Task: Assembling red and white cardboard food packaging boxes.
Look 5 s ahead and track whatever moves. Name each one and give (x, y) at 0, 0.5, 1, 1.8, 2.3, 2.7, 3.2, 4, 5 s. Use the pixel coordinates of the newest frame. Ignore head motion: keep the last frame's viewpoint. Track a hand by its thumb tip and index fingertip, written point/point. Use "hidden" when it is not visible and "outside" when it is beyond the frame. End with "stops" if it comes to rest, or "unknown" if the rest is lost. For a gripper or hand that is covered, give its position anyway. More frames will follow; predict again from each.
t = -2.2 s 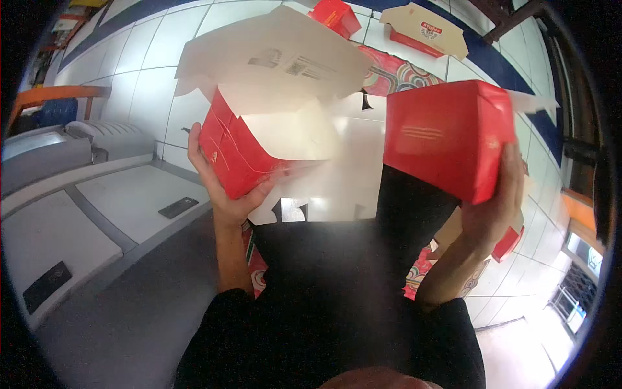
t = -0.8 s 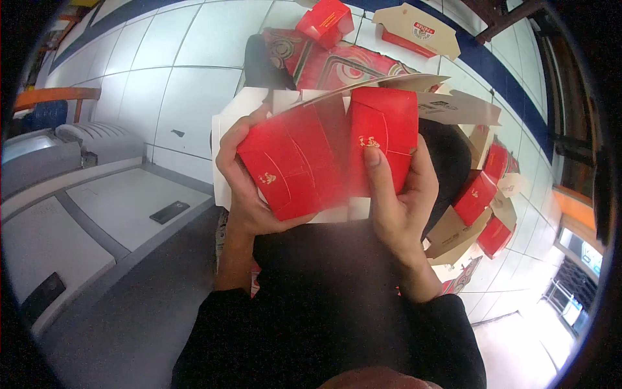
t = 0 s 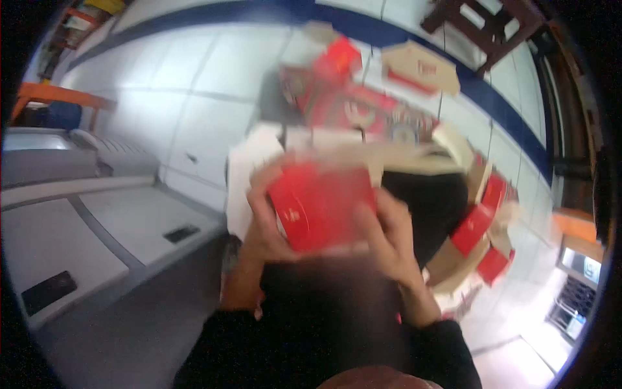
stack of nested red and white food boxes: (311, 206) (338, 197) (321, 196) (319, 205) (297, 196) (302, 204) (308, 215) (339, 215) (303, 175)
red and white cardboard food box: (352, 199) (382, 189) (372, 180) (365, 194) (345, 186) (347, 203) (355, 210) hidden (331, 169)
left hand: (332, 236)/(279, 166) (326, 236)/(303, 153) unknown
right hand: (358, 206)/(355, 196) (399, 174)/(376, 169) (381, 173)/(373, 163) (386, 170)/(376, 162) (381, 171)/(371, 162) (381, 169)/(372, 161) (374, 175)/(370, 161) (397, 187)/(382, 176) (397, 163)/(399, 149)

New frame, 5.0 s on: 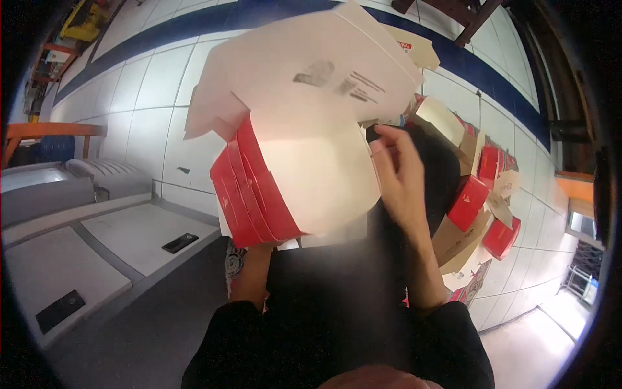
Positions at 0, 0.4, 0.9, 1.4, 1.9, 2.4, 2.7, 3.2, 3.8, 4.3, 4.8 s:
stack of nested red and white food boxes: (287, 170) (286, 176) (278, 166) (310, 177) (307, 181) (281, 153) (287, 157) (278, 156) (282, 136) (281, 145) (289, 153)
red and white cardboard food box: (313, 160) (315, 172) (326, 144) (345, 157) hidden hidden hidden hidden hidden hidden hidden
left hand: (306, 223)/(297, 192) (305, 218)/(300, 192) (313, 212)/(313, 190) (328, 215)/(318, 174) (320, 210)/(285, 147) (251, 165)/(267, 140) (243, 156)/(282, 134) (238, 155)/(274, 136) (244, 148)/(284, 130) (275, 174)/(281, 146) (299, 187)/(290, 157)
right hand: (374, 145)/(376, 130) (358, 150)/(352, 147) (358, 153)/(351, 162) (355, 185)/(344, 167) (332, 203)/(324, 191) (389, 167)/(371, 135) (357, 166)/(337, 136) (350, 169)/(341, 149) (343, 162)/(346, 148) (346, 174)/(342, 158) (345, 178)/(340, 172)

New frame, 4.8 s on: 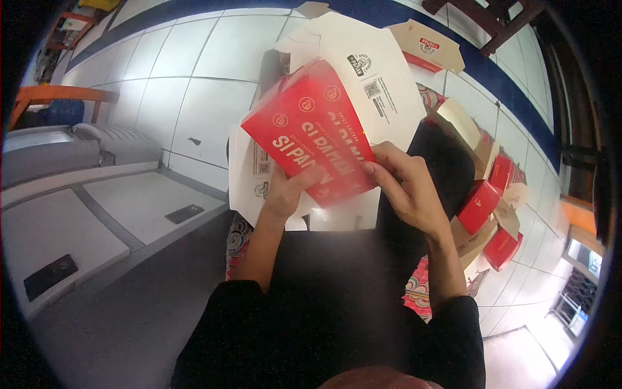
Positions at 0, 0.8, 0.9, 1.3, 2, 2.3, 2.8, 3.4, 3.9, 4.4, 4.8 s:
stack of nested red and white food boxes: (313, 131) (311, 131) (312, 131) (315, 130) (312, 169) (299, 188) (300, 184) (307, 181) (309, 178) (310, 178) (323, 193)
red and white cardboard food box: (316, 10) (316, 10) (316, 10) (316, 10) (316, 10) (316, 10) (403, 29) (337, 148) (348, 162) (343, 159) (358, 180)
left hand: (317, 168)/(311, 136) (310, 156)/(307, 132) (312, 155)/(308, 131) (310, 155)/(309, 132) (267, 208)/(237, 135) (267, 242)/(240, 169) (279, 233)/(245, 162) (323, 216)/(276, 141) (345, 211)/(288, 137) (342, 212)/(291, 142) (343, 219)/(305, 147)
right hand: (369, 163)/(363, 157) (362, 161)/(359, 156) (364, 159)/(359, 156) (366, 161)/(362, 155) (385, 132)/(380, 127) (321, 51)/(320, 42) (417, 65)/(415, 57) (362, 195)/(356, 166) (356, 206)/(358, 188) (344, 203)/(345, 185) (355, 178)/(358, 173)

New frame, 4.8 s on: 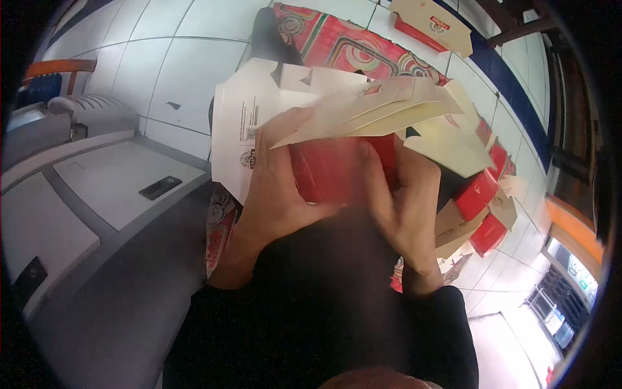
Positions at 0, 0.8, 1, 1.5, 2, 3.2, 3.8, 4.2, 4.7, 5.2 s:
stack of nested red and white food boxes: (326, 165) (319, 158) (316, 141) (317, 124) (300, 105) (286, 107) (300, 123) (298, 127) (311, 135) (309, 142)
red and white cardboard food box: (381, 156) (368, 158) (372, 124) hidden hidden hidden hidden hidden hidden hidden
red and white cardboard food box: hidden hidden hidden (425, 24) (397, 42) (426, 26) (387, 82) (356, 94) (361, 114) (362, 129)
left hand: (343, 195)/(308, 109) (327, 196)/(290, 110) (328, 193)/(278, 98) (305, 181)/(249, 97) (266, 123)/(239, 94) (310, 158)/(224, 92) (325, 161)/(254, 92) (324, 167)/(255, 97) (322, 171)/(259, 99) (307, 182)/(250, 109)
right hand: (367, 150)/(369, 146) (390, 114)/(388, 98) (411, 84)/(405, 80) (448, 22)/(453, 19) (382, 63)/(390, 60) (402, 29)/(410, 24) (387, 121)/(386, 97) (356, 135)/(363, 118) (397, 81)/(396, 64) (375, 91)/(371, 72)

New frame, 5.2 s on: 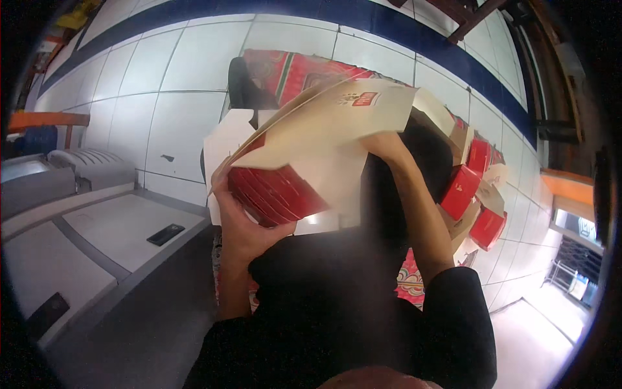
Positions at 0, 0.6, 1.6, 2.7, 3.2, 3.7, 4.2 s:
stack of nested red and white food boxes: (292, 180) (293, 180) (359, 172) (349, 180) (349, 188) (340, 191) (340, 188)
left hand: (295, 215)/(236, 158) (292, 218)/(231, 149) (315, 173)/(302, 153) (356, 167)/(349, 159) (344, 158)/(334, 148) (335, 164)/(332, 148) (341, 166)/(339, 152)
right hand: (345, 122)/(338, 105) (363, 120)/(355, 110) (390, 181)/(391, 156) (360, 185)/(371, 174) (359, 199)/(370, 173) (354, 182)/(373, 146) (358, 182)/(372, 146)

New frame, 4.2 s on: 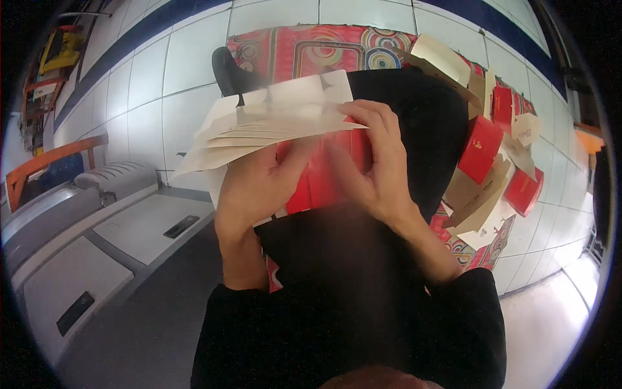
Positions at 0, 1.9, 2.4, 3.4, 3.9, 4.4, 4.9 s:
stack of nested red and white food boxes: (316, 160) (247, 115) (264, 130) (268, 134) (275, 131) (287, 144) (270, 155)
red and white cardboard food box: (439, 61) (447, 47) (379, 23) (388, 44) (436, 71) (331, 91) (334, 98)
left hand: (310, 137)/(311, 122) (251, 169)/(194, 135) (263, 187)/(206, 146) (272, 185)/(207, 149) (307, 174)/(235, 143) (311, 180)/(243, 140) (326, 164)/(232, 142)
right hand: (338, 150)/(345, 107) (413, 55)/(414, 53) (349, 39)/(374, 38) (358, 95)/(380, 88) (443, 116)/(439, 83) (312, 152)/(301, 129) (304, 161)/(291, 144)

